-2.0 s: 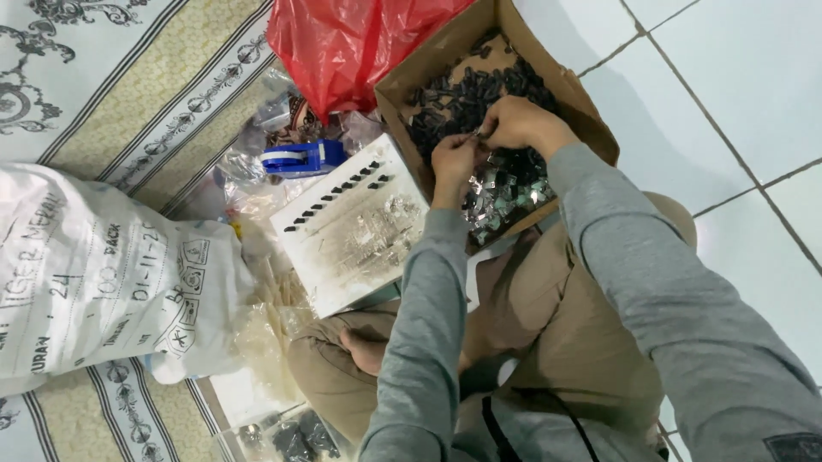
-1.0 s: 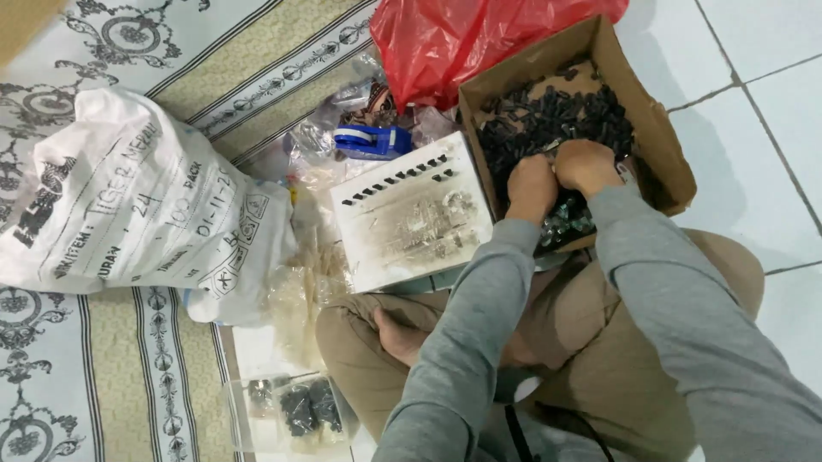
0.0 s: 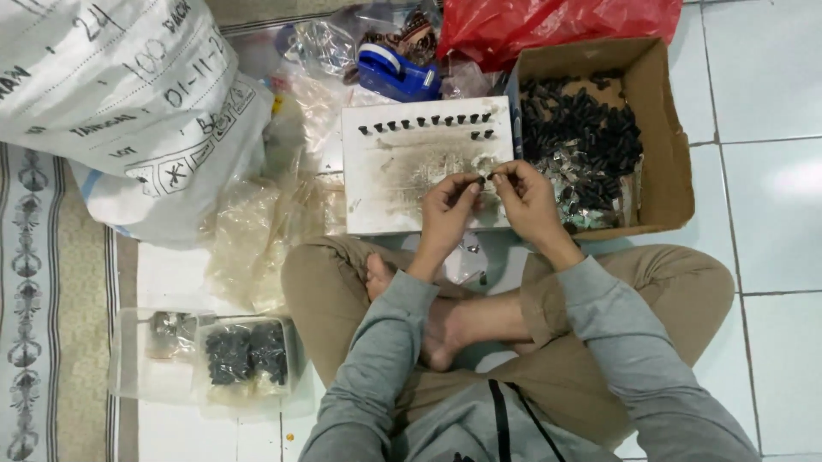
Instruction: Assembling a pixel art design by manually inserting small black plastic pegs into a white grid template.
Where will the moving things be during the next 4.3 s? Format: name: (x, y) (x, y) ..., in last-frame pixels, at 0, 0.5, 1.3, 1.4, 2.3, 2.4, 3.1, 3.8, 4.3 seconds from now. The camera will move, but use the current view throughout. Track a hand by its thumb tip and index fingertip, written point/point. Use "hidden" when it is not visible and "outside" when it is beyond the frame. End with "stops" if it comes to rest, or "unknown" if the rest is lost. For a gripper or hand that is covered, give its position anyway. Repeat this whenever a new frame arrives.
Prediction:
small black plastic peg: (479, 181) (481, 181) (485, 179) (485, 178) (461, 137) stops
left hand: (475, 186)/(479, 178) (475, 186)/(477, 180) (476, 184)/(479, 175) (477, 183)/(478, 173) (470, 179)/(447, 142) (469, 181)/(447, 144) (472, 175)/(446, 144) (547, 203)/(550, 196) (564, 166)/(573, 165)
right hand: (500, 174)/(493, 173) (494, 178)/(489, 180) (496, 177)/(489, 178) (503, 172)/(494, 167) (468, 137)/(467, 130) (468, 140)/(468, 134) (471, 139)/(470, 124) (612, 172)/(607, 166) (644, 160)/(616, 148)

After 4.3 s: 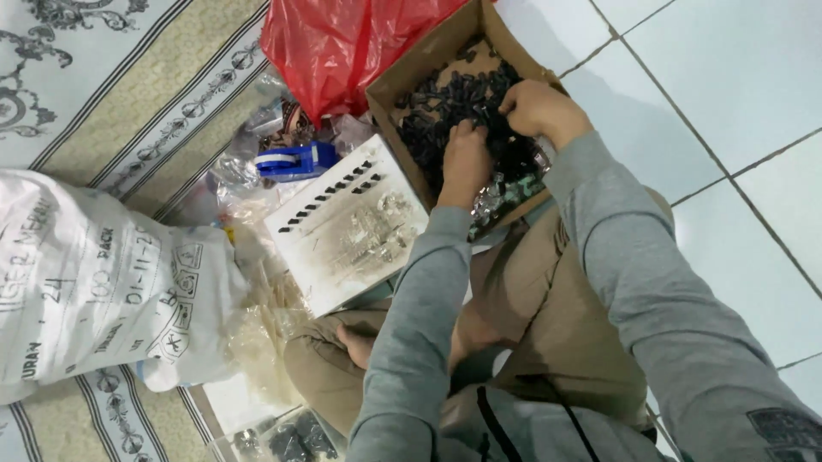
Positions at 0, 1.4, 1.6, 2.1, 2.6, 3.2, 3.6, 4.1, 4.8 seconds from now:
small black plastic peg: hidden hidden hidden hidden hidden (432, 172) (411, 211) hidden hidden
left hand: (474, 148)/(483, 141) (450, 172)/(453, 167) (450, 171)/(454, 167) (454, 172)/(457, 165) (455, 163)/(460, 159) (431, 185)/(432, 171) (409, 220)/(411, 206) (460, 184)/(462, 177) (478, 173)/(474, 164)
right hand: (523, 113)/(498, 113) (475, 139)/(479, 144) (486, 126)/(491, 136) (479, 125)/(482, 135) (473, 133)/(473, 139) (456, 139)/(463, 128) (447, 164)/(440, 153) (486, 136)/(482, 135) (492, 134)/(494, 135)

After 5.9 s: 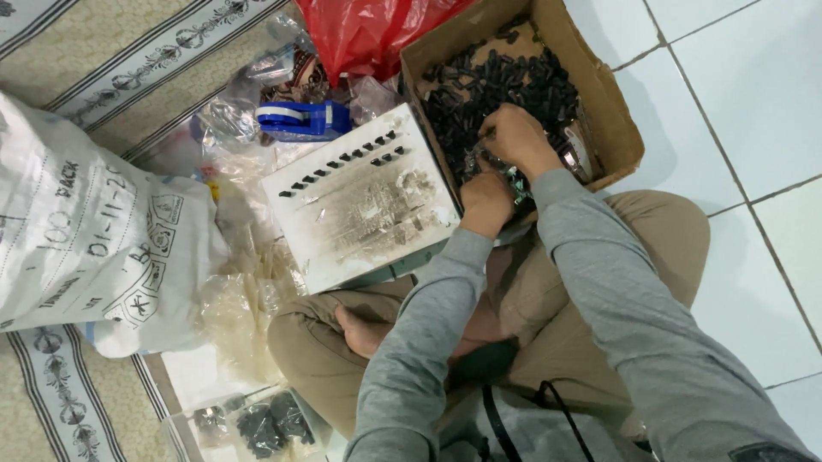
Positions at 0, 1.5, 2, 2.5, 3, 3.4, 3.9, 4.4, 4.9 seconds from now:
left hand: (501, 196)/(488, 182) (499, 200)/(493, 191) (501, 195)/(480, 160) (501, 195)/(501, 195) (504, 198)/(483, 162) (505, 198)/(498, 183) (503, 198)/(504, 199) stops
right hand: (486, 139)/(483, 135) (479, 142)/(478, 135) (492, 127)/(490, 126) (478, 140)/(479, 131) (487, 136)/(485, 129) (489, 130)/(484, 124) (484, 150)/(483, 150) (489, 154)/(489, 146) (503, 133)/(504, 134)

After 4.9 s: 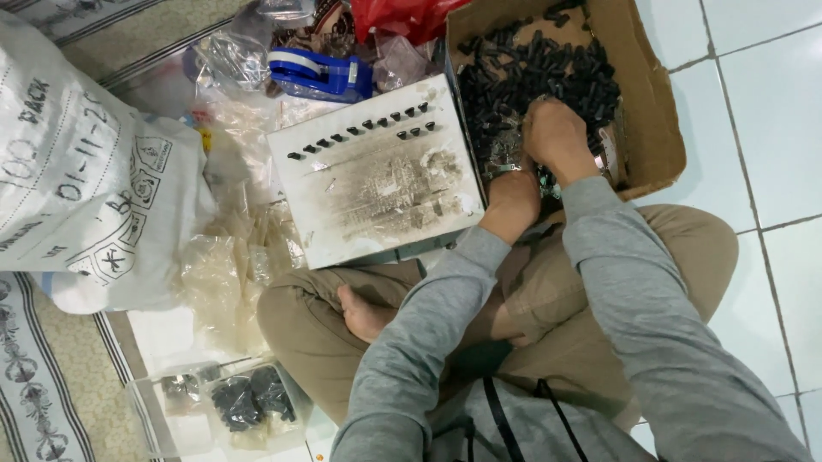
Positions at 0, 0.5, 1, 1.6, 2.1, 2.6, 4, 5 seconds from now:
small black plastic peg: hidden hidden hidden (493, 145) (436, 181) (445, 171) (442, 172) (452, 176)
small shiny metal clip: hidden hidden hidden (530, 109) (465, 154) (450, 169) (442, 178) hidden
left hand: (524, 189)/(522, 192) (517, 165)/(517, 166) (521, 135)/(517, 122) (488, 159)/(491, 140) (430, 193)/(432, 181) (436, 184)/(434, 171) (427, 181)/(429, 169) (438, 184)/(441, 173)
right hand: (531, 124)/(531, 125) (544, 120)/(539, 120) (544, 129)/(537, 124) (538, 115)/(534, 107) (475, 157)/(469, 150) (457, 171)/(455, 161) (454, 183)/(445, 163) (504, 158)/(488, 168)

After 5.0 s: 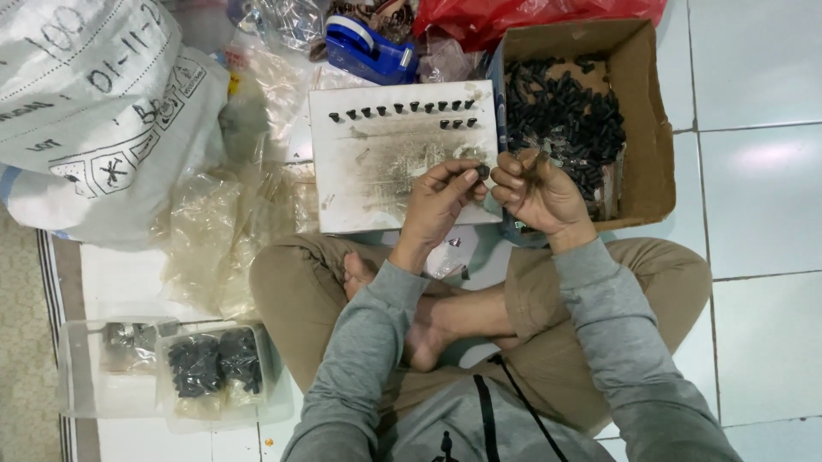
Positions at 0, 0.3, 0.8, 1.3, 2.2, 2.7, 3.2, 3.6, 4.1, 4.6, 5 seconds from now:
small black plastic peg: (483, 171) (485, 172) (485, 165) (481, 165) (458, 138) (441, 123) stops
left hand: (474, 172)/(478, 163) (475, 172)/(479, 162) (477, 170)/(476, 159) (472, 168)/(475, 162) (443, 161)/(431, 143) (450, 169)/(427, 135) (454, 167)/(426, 136) (523, 186)/(517, 194) (559, 151)/(545, 149) (551, 141)/(551, 134) (560, 151)/(558, 150)
right hand: (542, 159)/(527, 165) (529, 161)/(513, 157) (493, 163)/(493, 163) (493, 159)/(489, 163) (459, 138)/(459, 135) (440, 124)/(442, 121) (458, 123)/(458, 109) (605, 171)/(615, 162) (574, 167)/(571, 161) (573, 149)/(566, 158) (575, 145)/(571, 158)

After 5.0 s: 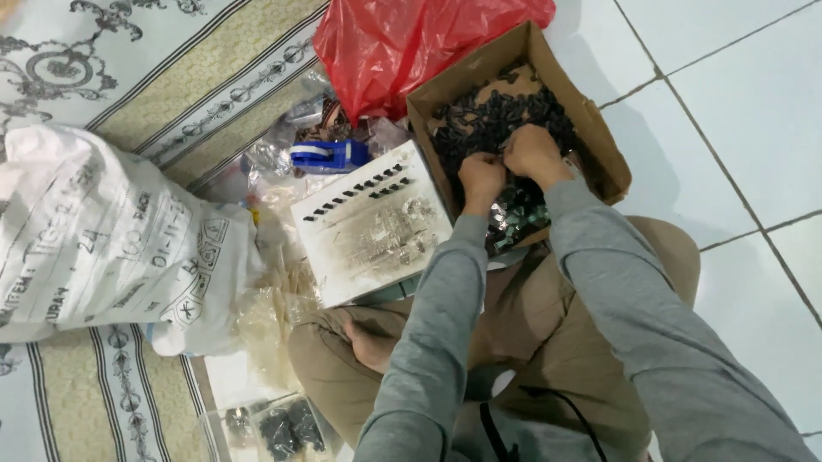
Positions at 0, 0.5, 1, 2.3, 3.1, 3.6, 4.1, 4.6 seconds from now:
small black plastic peg: (482, 153) (465, 160) (364, 229) (367, 236) (332, 214) (341, 208) (342, 206) (336, 209)
small shiny metal clip: hidden (485, 146) (378, 228) (377, 232) hidden hidden hidden hidden
left hand: (498, 160)/(499, 159) (467, 164)/(470, 155) (361, 235)/(366, 227) (366, 240)/(364, 232) (337, 237)/(325, 220) (340, 231)/(331, 210) stops
right hand: (508, 150)/(513, 161) (490, 132)/(490, 133) (382, 228)/(379, 228) (381, 232)/(379, 237) (340, 208)/(340, 208) (350, 204)/(348, 200) stops

